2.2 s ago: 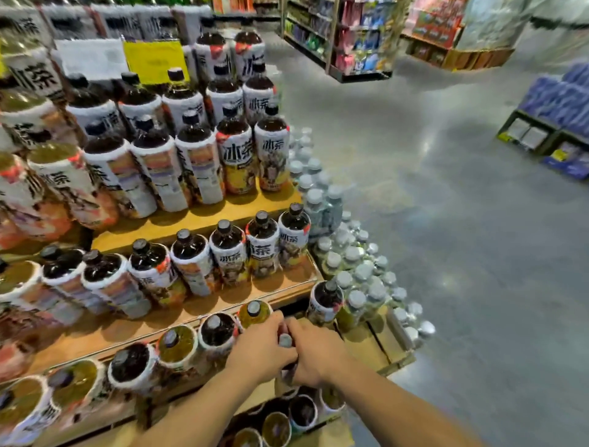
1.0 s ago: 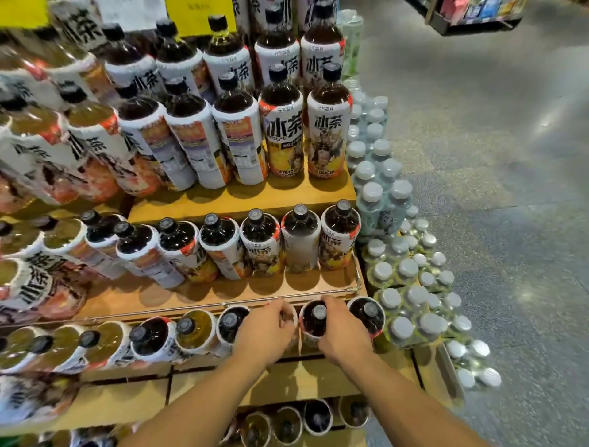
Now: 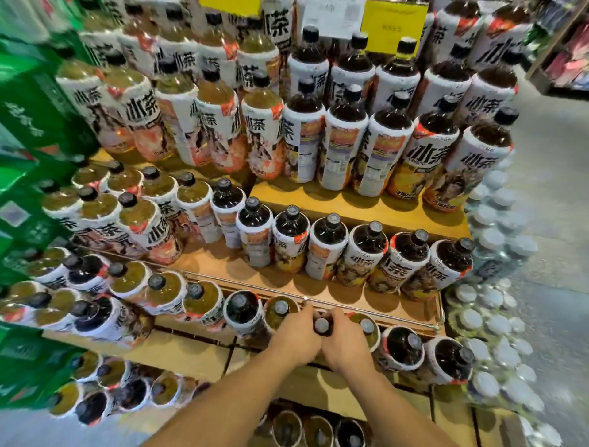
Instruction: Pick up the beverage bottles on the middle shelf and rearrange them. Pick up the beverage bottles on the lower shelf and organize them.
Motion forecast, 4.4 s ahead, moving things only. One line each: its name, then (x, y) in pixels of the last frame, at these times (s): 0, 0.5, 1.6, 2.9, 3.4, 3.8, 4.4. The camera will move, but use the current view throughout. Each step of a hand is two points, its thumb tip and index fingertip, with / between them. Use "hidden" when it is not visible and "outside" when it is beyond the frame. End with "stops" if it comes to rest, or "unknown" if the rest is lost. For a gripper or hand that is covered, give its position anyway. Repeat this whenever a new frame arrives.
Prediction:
dark iced tea bottle: (322, 326) (299, 351) (54, 386) (9, 336) outside (4, 334) outside
left hand: (313, 332)/(317, 320) (282, 346)/(287, 344) (15, 387)/(52, 359) outside outside outside outside
right hand: (318, 334)/(322, 324) (281, 360)/(292, 349) outside/(19, 369) (50, 271)/(71, 249) (62, 278)/(82, 246) (46, 292)/(53, 288) (50, 273)/(71, 251)

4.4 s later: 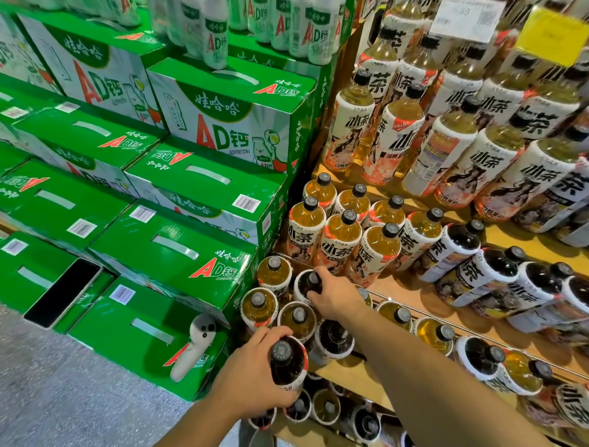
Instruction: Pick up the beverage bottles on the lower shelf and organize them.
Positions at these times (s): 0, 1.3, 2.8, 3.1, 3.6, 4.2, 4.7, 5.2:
yellow iced tea bottle: (561, 406) (561, 406) (561, 406) (561, 406) (561, 406) (546, 397) outside outside
dark iced tea bottle: (286, 363) (359, 398) outside outside outside outside outside outside
dark iced tea bottle: (309, 287) (376, 298) outside (577, 405) (566, 393) (575, 397) stops
left hand: (298, 395)/(295, 331) (355, 412)/(353, 329) outside outside outside/(588, 419) outside outside outside
right hand: (308, 290)/(315, 269) (387, 279)/(405, 260) outside (584, 406)/outside (582, 394)/(579, 379) outside outside outside

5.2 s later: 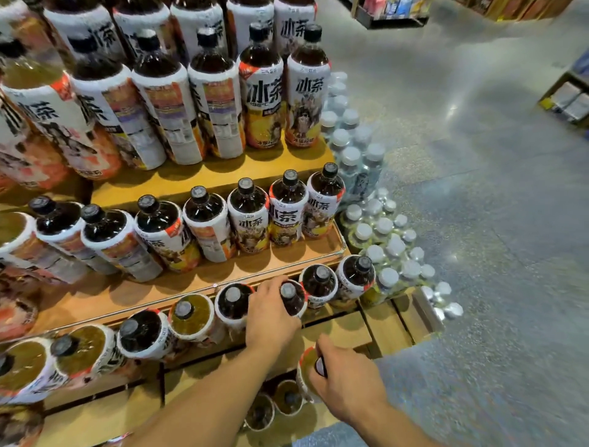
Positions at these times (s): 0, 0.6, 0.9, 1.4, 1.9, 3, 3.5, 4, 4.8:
yellow iced tea bottle: (313, 371) (301, 368) (298, 373) (294, 367) (234, 380) outside outside outside outside
dark iced tea bottle: (290, 299) (285, 290) (284, 284) (286, 290) (276, 296) stops
left hand: (296, 320)/(284, 276) (295, 301)/(276, 267) (293, 298)/(274, 272) (291, 304)/(282, 268) (204, 388)/(226, 352) outside outside outside unknown
right hand: (305, 363)/(322, 358) (295, 362)/(312, 355) (294, 364)/(311, 355) (289, 360)/(305, 352) (199, 392)/(212, 371) outside outside outside outside

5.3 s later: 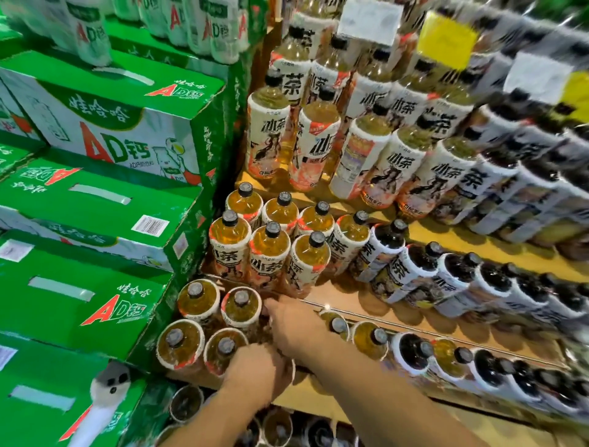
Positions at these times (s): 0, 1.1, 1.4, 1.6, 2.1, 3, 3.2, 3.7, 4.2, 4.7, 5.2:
dark iced tea bottle: (279, 371) (423, 420) (422, 420) (431, 418) (443, 424) (418, 362) (418, 359) (431, 353) (433, 358) (416, 355) (416, 355)
yellow iced tea bottle: (449, 362) (449, 362) (449, 362) (454, 365) (450, 384) (365, 421) (352, 420) (315, 408) (283, 367) (271, 360) (270, 357)
left hand: (293, 364)/(277, 369) outside/(469, 419) (492, 382)/(476, 353) (479, 370)/(474, 336) (478, 394)/(474, 368) (399, 431)/(387, 414) (384, 432)/(373, 414) (338, 415)/(327, 400) (298, 364)/(291, 355) (283, 352)/(273, 344) (276, 363)/(258, 345)
right hand: (273, 327)/(269, 309) outside/(455, 415) outside/(462, 408) outside/(474, 410) outside/(488, 420) (433, 385)/(458, 368) (430, 377)/(461, 364) (440, 371)/(471, 349) (443, 377)/(476, 353) (436, 405)/(467, 383) (323, 437)/(325, 444)

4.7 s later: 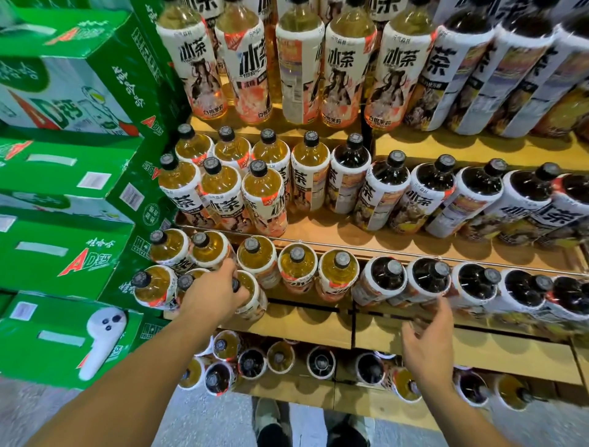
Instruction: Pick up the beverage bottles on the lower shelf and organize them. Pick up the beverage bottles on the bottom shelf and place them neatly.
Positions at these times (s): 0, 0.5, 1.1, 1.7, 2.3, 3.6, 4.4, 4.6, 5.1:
dark iced tea bottle: (220, 377) (220, 377) (220, 377) (213, 380) (221, 388) outside (414, 423) (413, 421) (404, 388)
yellow iced tea bottle: (405, 383) (405, 383) (405, 383) (405, 383) (405, 383) (405, 383) (407, 392) (392, 412) (350, 446)
left hand: (242, 284)/(231, 277) (234, 293)/(217, 280) (199, 399)/(192, 392) (194, 389)/(189, 387) (200, 405)/(199, 388) outside/(410, 424) (411, 400)/(413, 382) (395, 424)/(399, 406) outside/(366, 429)
right hand: (409, 321)/(444, 296) (292, 356)/(295, 362) (253, 391)/(257, 381) (209, 389)/(210, 367) (210, 394)/(218, 378) outside (418, 423)/(431, 422) (418, 423)/(430, 421) (407, 390)/(417, 385)

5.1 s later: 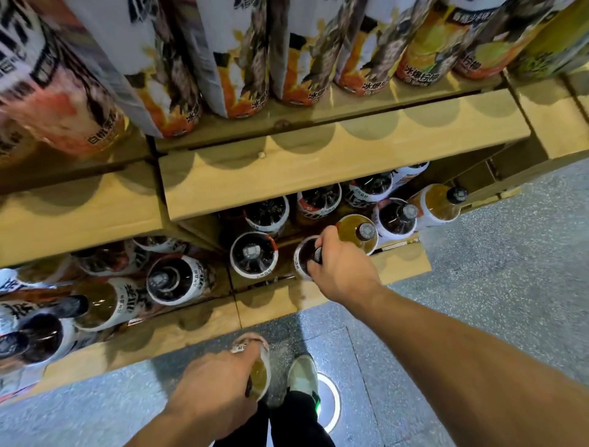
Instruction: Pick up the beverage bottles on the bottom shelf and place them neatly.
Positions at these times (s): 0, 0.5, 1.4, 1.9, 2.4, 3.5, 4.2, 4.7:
yellow iced tea bottle: (252, 369) (235, 367) (212, 404) (150, 418) (88, 441) (42, 430) outside outside
yellow iced tea bottle: (355, 234) (356, 229) (355, 261) (354, 243) (336, 247) (317, 254) stops
dark iced tea bottle: (41, 338) (41, 338) (41, 338) (41, 338) (41, 338) (41, 338) (34, 340) (42, 357)
left hand: (256, 385)/(265, 338) (235, 382)/(238, 339) (209, 429)/(207, 383) outside/(128, 421) outside outside outside outside
right hand: (310, 257)/(322, 243) (327, 255)/(336, 234) (350, 265)/(373, 262) (354, 246)/(374, 236) (315, 280)/(330, 244) (147, 356)/(156, 348) (27, 346)/(5, 317) (41, 365)/(18, 338)

